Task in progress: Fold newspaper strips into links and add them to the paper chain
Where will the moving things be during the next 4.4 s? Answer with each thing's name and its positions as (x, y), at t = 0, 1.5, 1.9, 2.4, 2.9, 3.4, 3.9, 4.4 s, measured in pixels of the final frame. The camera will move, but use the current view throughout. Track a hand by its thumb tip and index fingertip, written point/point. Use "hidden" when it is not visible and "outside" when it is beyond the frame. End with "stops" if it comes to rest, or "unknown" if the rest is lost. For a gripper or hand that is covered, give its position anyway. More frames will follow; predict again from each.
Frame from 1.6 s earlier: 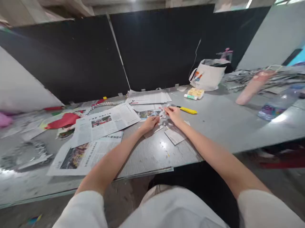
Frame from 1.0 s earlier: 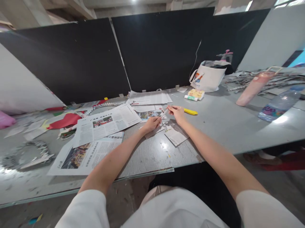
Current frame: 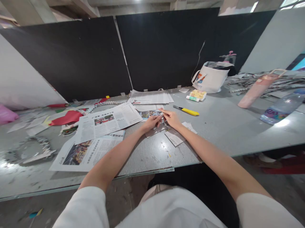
right hand: (162, 113)/(158, 110) (162, 111)/(165, 117) (159, 115)/(163, 120) (161, 114)/(163, 120) unknown

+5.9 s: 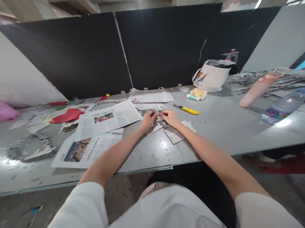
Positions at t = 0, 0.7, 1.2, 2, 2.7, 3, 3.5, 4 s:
right hand: (158, 114)/(160, 117) (157, 115)/(159, 118) (157, 115)/(159, 119) (160, 111)/(159, 116) (161, 115)/(156, 108) (161, 115)/(156, 109) (161, 116)/(155, 110) (161, 111)/(163, 117)

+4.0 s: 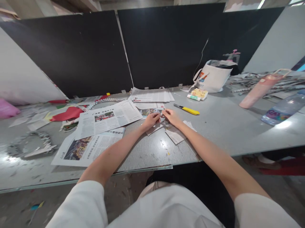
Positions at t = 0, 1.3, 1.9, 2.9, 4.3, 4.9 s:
left hand: (162, 115)/(160, 121) (161, 114)/(160, 120) (160, 116)/(161, 118) (159, 114)/(158, 113) (164, 123)/(168, 123) (164, 117)/(162, 116)
right hand: (162, 111)/(163, 116) (161, 111)/(165, 116) (159, 114)/(162, 116) (158, 116)/(161, 116) (166, 110)/(163, 110) (165, 112)/(162, 113)

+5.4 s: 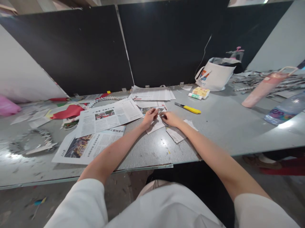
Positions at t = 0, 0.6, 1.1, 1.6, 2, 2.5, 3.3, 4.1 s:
right hand: (163, 118)/(159, 117) (161, 114)/(161, 115) (161, 112)/(160, 114) (160, 112)/(160, 114) (160, 112)/(161, 116) (161, 111)/(162, 115) stops

